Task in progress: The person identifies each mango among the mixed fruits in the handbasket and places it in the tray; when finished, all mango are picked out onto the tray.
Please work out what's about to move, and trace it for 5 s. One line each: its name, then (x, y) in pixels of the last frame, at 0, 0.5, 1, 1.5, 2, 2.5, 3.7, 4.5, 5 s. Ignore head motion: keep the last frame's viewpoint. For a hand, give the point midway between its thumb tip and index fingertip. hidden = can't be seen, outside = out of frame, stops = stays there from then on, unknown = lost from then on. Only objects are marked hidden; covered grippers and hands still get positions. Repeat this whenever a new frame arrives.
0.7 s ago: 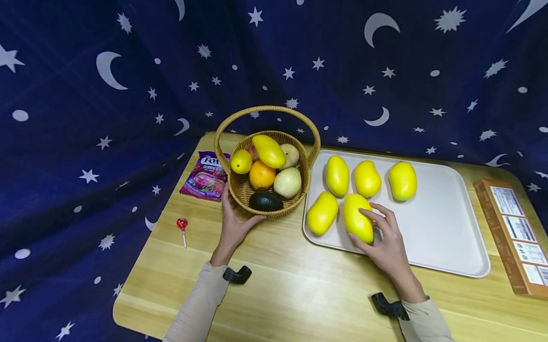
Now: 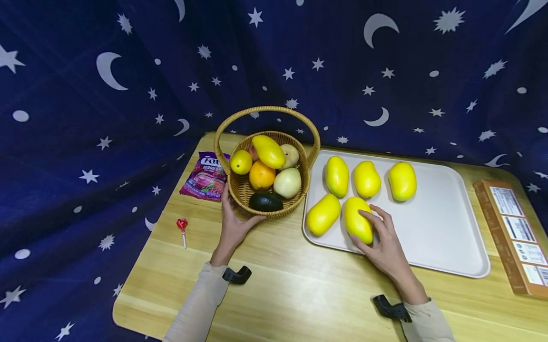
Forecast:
yellow mango: (269, 151) (269, 151) (269, 151) (269, 151) (269, 151) (269, 151) (267, 151) (276, 162) (291, 176)
right hand: (365, 228) (368, 229) (366, 228) (328, 209) (302, 193) (290, 168) (272, 156) (281, 168) (298, 186)

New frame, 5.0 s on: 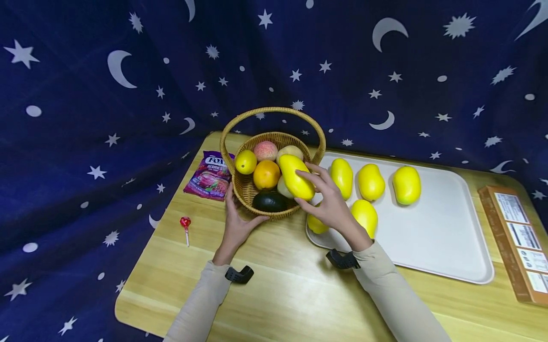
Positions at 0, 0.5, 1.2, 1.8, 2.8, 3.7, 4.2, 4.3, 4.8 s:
yellow mango: (296, 177) (313, 200) (327, 220) (331, 221) (397, 218) (396, 225) stops
right hand: (303, 187) (321, 212) (336, 233) (341, 235) (406, 229) (402, 235) (403, 236) (403, 233) (362, 211)

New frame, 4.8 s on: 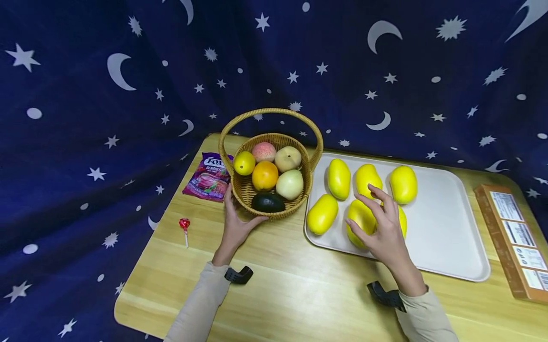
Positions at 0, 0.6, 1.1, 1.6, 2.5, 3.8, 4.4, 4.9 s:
yellow mango: (244, 163) (244, 163) (244, 163) (244, 163) (242, 164) (263, 161) (278, 169) (297, 176)
right hand: (359, 210) (313, 203) (290, 188) (269, 176) (238, 166) (267, 167) (285, 180) (308, 190)

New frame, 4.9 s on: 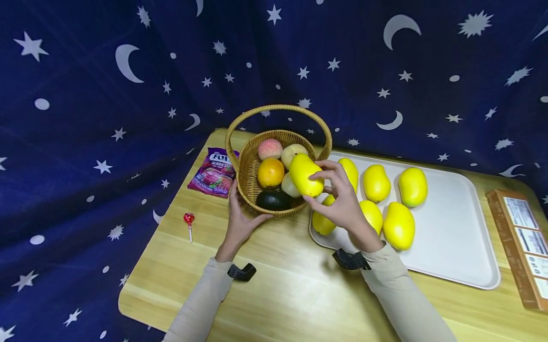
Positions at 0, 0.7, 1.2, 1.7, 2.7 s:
yellow mango: (306, 175) (352, 184) (397, 191) (463, 192) (451, 200)
right hand: (316, 190) (364, 199) (410, 204) (477, 203) (464, 204)

